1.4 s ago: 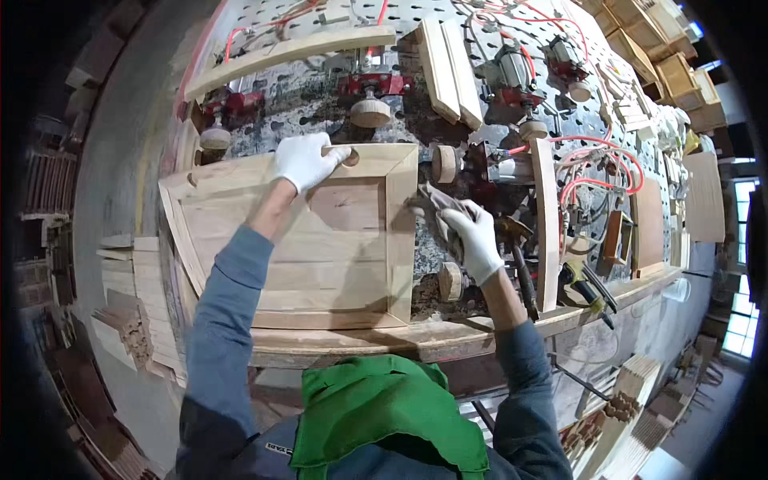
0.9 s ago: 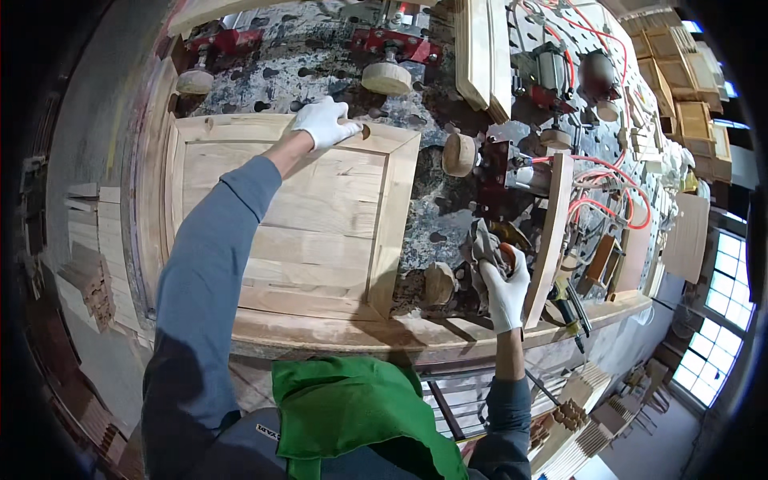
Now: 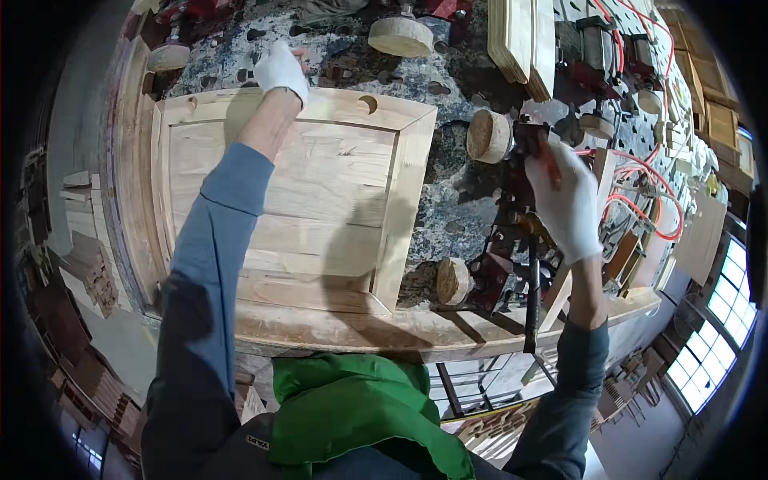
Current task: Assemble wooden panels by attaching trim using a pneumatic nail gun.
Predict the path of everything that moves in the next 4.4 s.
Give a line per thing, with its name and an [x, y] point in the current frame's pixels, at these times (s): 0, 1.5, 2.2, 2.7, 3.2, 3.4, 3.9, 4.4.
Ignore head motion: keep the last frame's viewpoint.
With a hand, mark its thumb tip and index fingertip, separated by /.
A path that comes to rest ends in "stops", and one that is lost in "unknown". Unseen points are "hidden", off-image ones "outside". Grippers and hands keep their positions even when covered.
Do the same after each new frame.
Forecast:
olive-yellow pneumatic nail gun: hidden [634, 355] [473, 164] [478, 161] [478, 165] [513, 189] [490, 394] [469, 393]
left hand: [316, 56]/[320, 72] [399, 150]/[385, 86] [419, 131]/[385, 93] [419, 129]/[388, 89] [412, 131]/[382, 89] [413, 128]/[389, 86] [388, 141]/[379, 95] [362, 246]/[365, 208]
right hand: [533, 167]/[538, 150] [623, 364]/[627, 354] [448, 174]/[448, 180] [448, 173]/[449, 176] [439, 170]/[442, 176] [476, 215]/[477, 216] [453, 424]/[459, 419] [439, 428]/[446, 421]

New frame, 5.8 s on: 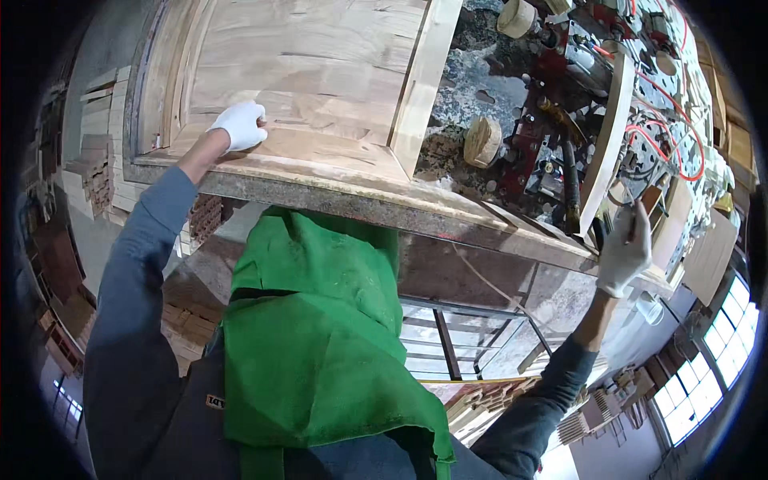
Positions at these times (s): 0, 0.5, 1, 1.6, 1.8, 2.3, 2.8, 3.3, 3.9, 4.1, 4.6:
grey cloth rag: hidden outside outside [356, 135] [358, 133] [354, 134] [333, 126] [332, 113] [366, 143] [356, 141] [264, 1]
olive-yellow pneumatic nail gun: [610, 230] [606, 251] stops
left hand: [259, 131]/[259, 127] outside outside [402, 182]/[406, 167] [406, 179]/[401, 165] [403, 169]/[396, 160] [382, 142]/[377, 134] [357, 127]/[363, 112] [409, 178]/[405, 176] [401, 166]/[398, 162] outside
right hand: [617, 208]/[628, 196] [457, 205]/[469, 189] [459, 194]/[469, 184] [467, 186]/[473, 179] [464, 187]/[469, 189] [464, 184]/[469, 182] [464, 185]/[467, 191] [462, 185]/[469, 182] [465, 188]/[472, 184] [464, 191]/[470, 188] [477, 174]/[483, 160]

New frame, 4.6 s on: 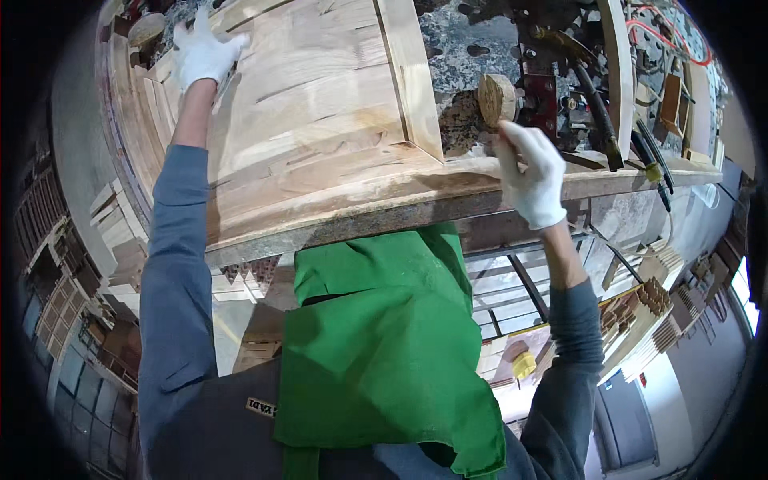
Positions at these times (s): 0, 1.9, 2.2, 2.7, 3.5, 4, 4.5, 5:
grey cloth rag: [202, 62] [207, 85] stops
olive-yellow pneumatic nail gun: [649, 162] [649, 162] [649, 162] [649, 162] [649, 162] [643, 147] [637, 135] [680, 231]
claw hammer with black handle: [588, 94] [588, 94] [588, 94] [593, 87] outside [585, 73] [575, 76] [575, 76]
left hand: [229, 30]/[209, 17] [386, 143]/[398, 138] [385, 144]/[395, 142] [376, 73]/[382, 63] outside outside [330, 173]/[322, 157] [352, 144]/[356, 126]
right hand: [503, 137]/[504, 120] [630, 134]/[639, 139] [653, 84]/[656, 80] [576, 76]/[586, 80] outside [558, 59]/[559, 54] [630, 144]/[638, 138] [690, 227]/[683, 227]

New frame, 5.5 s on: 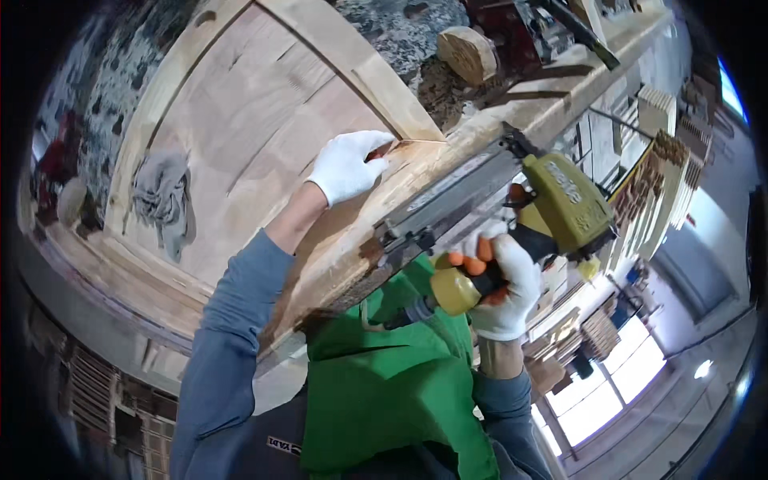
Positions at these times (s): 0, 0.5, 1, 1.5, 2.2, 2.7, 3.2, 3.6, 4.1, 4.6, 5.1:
olive-yellow pneumatic nail gun: [510, 222] [441, 221] [430, 202] [429, 198] [413, 101] [342, 189] [347, 183] [347, 183] [347, 183] [347, 183] [350, 177]
short wooden batten: [590, 17] [590, 17] [590, 17] [590, 17] [590, 17] [590, 17] outside hidden outside [378, 18] [361, 37]
left hand: [380, 163]/[388, 142] [383, 190]/[395, 165] [394, 197]/[397, 176] [399, 194]/[397, 178] [274, 151]/[269, 143] [136, 177]/[104, 183] unknown
right hand: [502, 238]/[486, 249] [416, 229]/[407, 236] [417, 203]/[404, 210] [423, 198]/[417, 195] [417, 156]/[418, 100] [376, 217]/[341, 169] outside outside [379, 35]/[411, 19] [389, 39]/[413, 19] [365, 54]/[379, 46]

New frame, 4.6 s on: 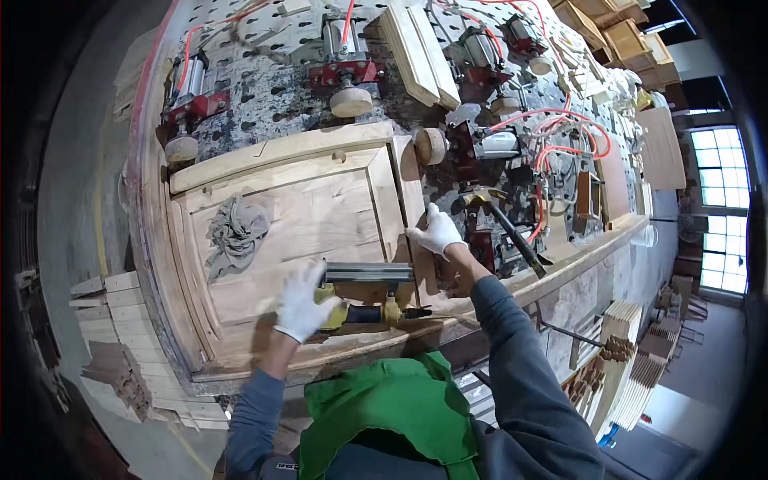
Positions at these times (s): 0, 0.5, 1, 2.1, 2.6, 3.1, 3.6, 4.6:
olive-yellow pneumatic nail gun: [358, 300] [355, 301] [349, 297] [350, 295] [313, 309] stops
left hand: [332, 298]/[316, 259] [371, 321]/[355, 314] [372, 320]/[355, 313] [375, 314]/[374, 295] [346, 328]/[332, 302] [353, 319]/[335, 315] [353, 319]/[339, 318] [354, 318]/[343, 320]
right hand: [414, 231]/[432, 224] [397, 235]/[406, 233] [469, 197]/[463, 183] [534, 160]/[533, 161] [543, 141]/[540, 141] [559, 157]/[550, 158] [544, 169]/[544, 175] [535, 162]/[536, 161]

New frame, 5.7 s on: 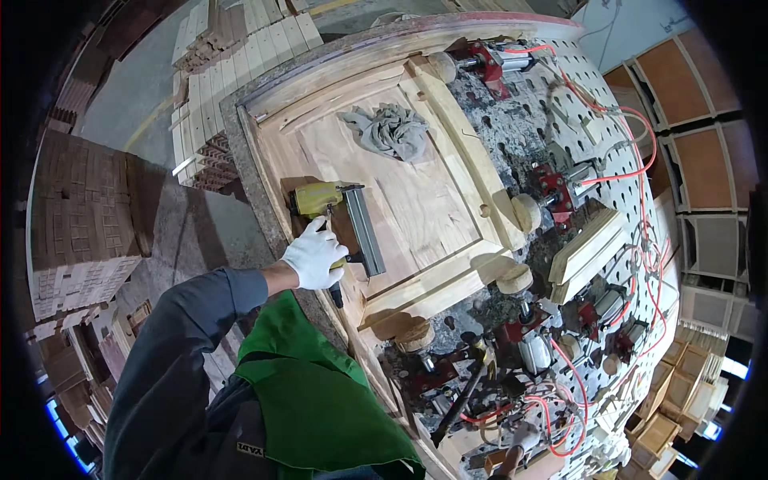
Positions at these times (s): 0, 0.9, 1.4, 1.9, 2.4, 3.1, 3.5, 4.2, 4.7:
grey cloth rag: [389, 131] [389, 131] [389, 131] [389, 131] [423, 147] [394, 154] stops
olive-yellow pneumatic nail gun: [336, 226] [338, 227] [337, 225] [347, 242] [356, 242] [425, 86] [425, 84] [422, 93] [418, 99]
left hand: [340, 268]/[334, 256] [341, 267]/[336, 255] [342, 269]/[335, 257] [349, 207]/[354, 194] [400, 137]/[405, 117] [411, 102]/[400, 115] [410, 98]/[399, 112] [407, 110]/[397, 123] [405, 115]/[394, 128]
right hand: [520, 427]/[514, 429] [519, 430]/[518, 429] [527, 406]/[531, 400] [330, 264]/[350, 241] [334, 259]/[369, 237] [413, 70]/[410, 81] [414, 70]/[410, 82] [409, 77]/[409, 88] [406, 80]/[404, 90]

